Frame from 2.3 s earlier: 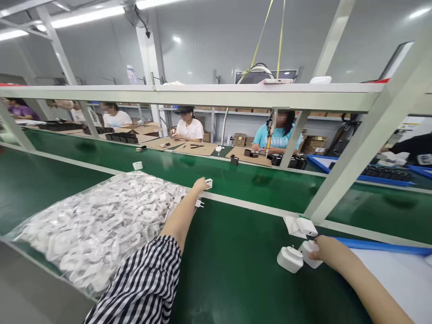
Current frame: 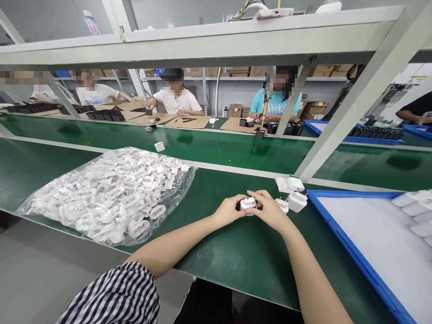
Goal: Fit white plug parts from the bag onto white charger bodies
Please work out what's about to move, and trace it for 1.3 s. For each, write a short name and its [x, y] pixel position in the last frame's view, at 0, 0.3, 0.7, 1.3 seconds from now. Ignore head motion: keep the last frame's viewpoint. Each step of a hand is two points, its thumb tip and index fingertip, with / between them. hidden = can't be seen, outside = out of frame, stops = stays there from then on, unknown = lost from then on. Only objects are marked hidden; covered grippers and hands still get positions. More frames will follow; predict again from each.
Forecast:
left hand: [249, 211]/[250, 199] [249, 212]/[249, 200] [247, 211]/[239, 210] [246, 211]/[248, 206]
right hand: [249, 207]/[246, 192] [251, 204]/[245, 202] [250, 205]/[247, 203] [252, 209]/[248, 209]

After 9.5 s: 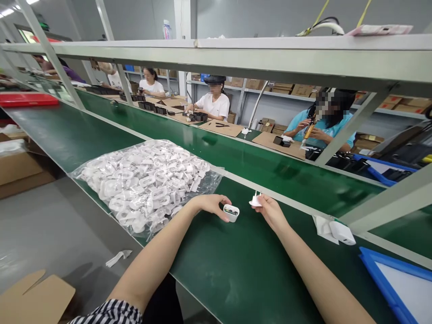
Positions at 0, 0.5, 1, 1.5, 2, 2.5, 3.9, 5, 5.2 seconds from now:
white charger body: [231, 213] [236, 202] [242, 207] [242, 209] [242, 210] [244, 205] [240, 224] [250, 226] [251, 228]
white two-pin plug part: [256, 201] [245, 201] [243, 200] [244, 201] [244, 203] [245, 202] [241, 221] [249, 212] [250, 213]
left hand: [229, 219]/[232, 206] [238, 210]/[238, 199] [239, 211]/[241, 198] [240, 211]/[241, 200] [244, 211]/[244, 207] [245, 211]/[244, 200] [239, 232]/[232, 227] [197, 191]/[197, 187] [200, 189]/[199, 186]
right hand: [256, 194]/[256, 199] [247, 202]/[245, 199] [246, 201]/[241, 198] [245, 205]/[241, 202] [245, 209]/[246, 209] [246, 205]/[246, 208] [247, 230]/[244, 228] [252, 211]/[249, 219] [253, 211]/[248, 216]

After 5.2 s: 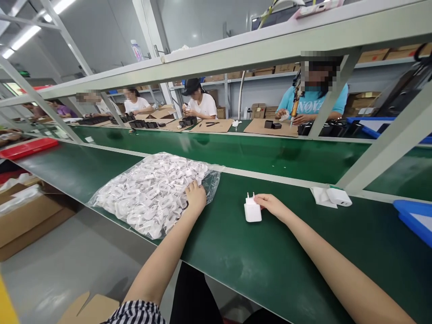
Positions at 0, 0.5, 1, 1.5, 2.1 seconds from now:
white charger body: [253, 212] [253, 217] [306, 231] [310, 243] [303, 208]
white two-pin plug part: [250, 200] [254, 210] [329, 231] [322, 230] [316, 200]
left hand: [202, 189]/[201, 186] [243, 209]/[247, 209] [224, 196]/[224, 195] [203, 190]/[200, 185] [204, 190]/[202, 186]
right hand: [252, 197]/[249, 203] [247, 213]/[242, 209] [295, 223]/[291, 220] [315, 216]/[307, 220] [304, 194]/[297, 195]

